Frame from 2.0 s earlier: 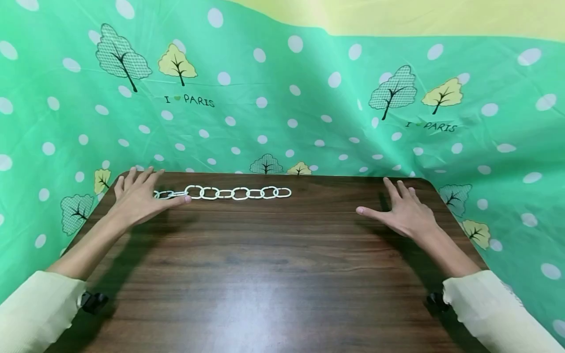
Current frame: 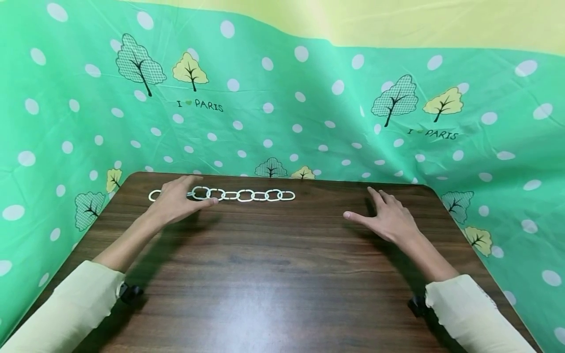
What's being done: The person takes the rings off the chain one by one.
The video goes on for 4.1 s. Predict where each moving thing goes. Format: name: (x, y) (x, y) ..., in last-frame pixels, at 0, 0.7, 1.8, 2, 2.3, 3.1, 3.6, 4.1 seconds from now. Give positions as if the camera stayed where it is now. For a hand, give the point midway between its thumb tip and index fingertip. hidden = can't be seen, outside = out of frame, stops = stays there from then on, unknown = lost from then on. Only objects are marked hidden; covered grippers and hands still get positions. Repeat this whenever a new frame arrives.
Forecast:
left hand: (215, 188) (229, 195) (247, 198) (250, 198) (254, 201) (266, 205) (273, 207) (278, 208)
right hand: (370, 200) (352, 208) unknown

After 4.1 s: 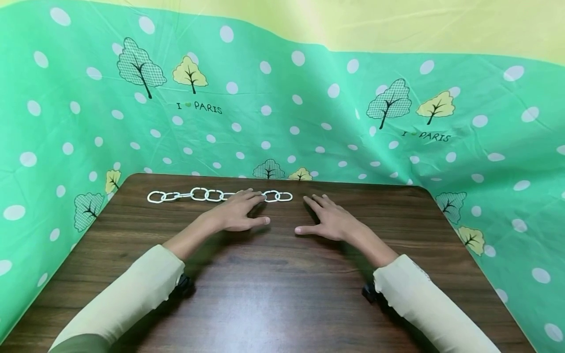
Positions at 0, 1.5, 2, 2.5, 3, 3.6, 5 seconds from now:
left hand: (276, 208) (288, 208) unknown

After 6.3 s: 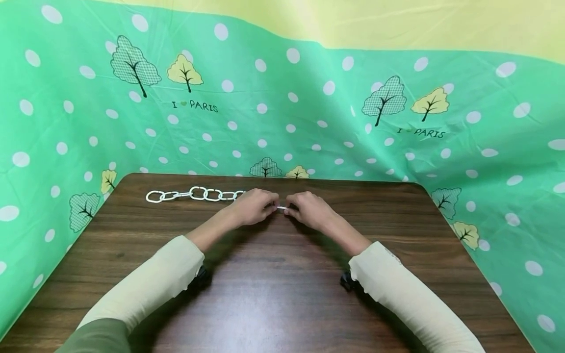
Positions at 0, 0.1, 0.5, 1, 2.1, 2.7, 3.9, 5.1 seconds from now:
white plastic ring: (282, 207) (282, 207) (283, 208) (283, 207) (282, 199) (285, 196) (287, 198) (308, 197)
right hand: (295, 212) (297, 212) (296, 210) (297, 208) (296, 201) (299, 200) (301, 201) (323, 201)

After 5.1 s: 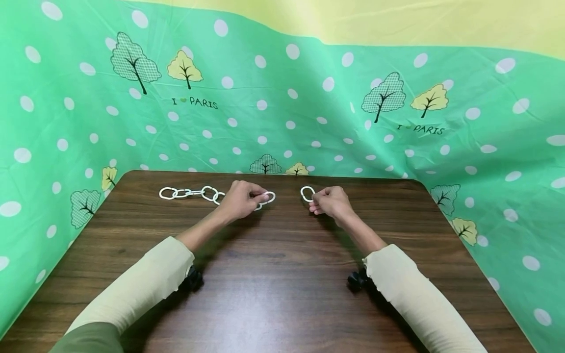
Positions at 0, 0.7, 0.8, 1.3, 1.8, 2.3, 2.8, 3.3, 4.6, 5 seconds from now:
white plastic ring: (308, 194) (321, 197) (323, 197) (335, 196) (348, 196) (359, 196) (371, 197) (387, 197) (404, 195) (404, 196)
right hand: (323, 198) (335, 200) (337, 199) (350, 199) (359, 197) (372, 198) (384, 200) (401, 200) (418, 200) (415, 201)

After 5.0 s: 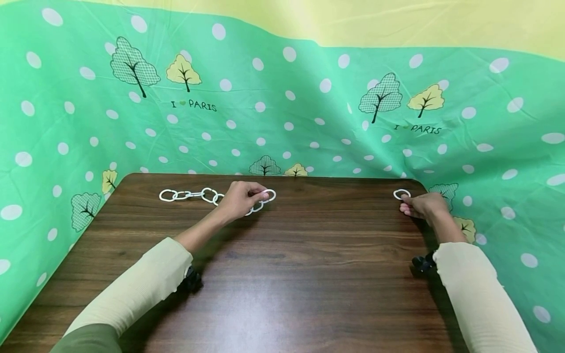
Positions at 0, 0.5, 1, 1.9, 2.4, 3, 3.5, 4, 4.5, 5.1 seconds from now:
right hand: (414, 200) (409, 200) (400, 198) (375, 200) (362, 201) (348, 201) (338, 202) (330, 201) (324, 201) (309, 201)

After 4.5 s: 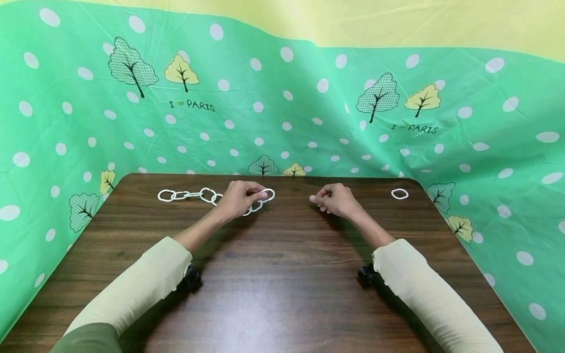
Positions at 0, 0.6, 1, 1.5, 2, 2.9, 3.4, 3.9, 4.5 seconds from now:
right hand: (322, 201) (308, 200) (297, 199) (287, 197) (282, 196) (284, 197) (287, 195) (288, 199) (288, 203)

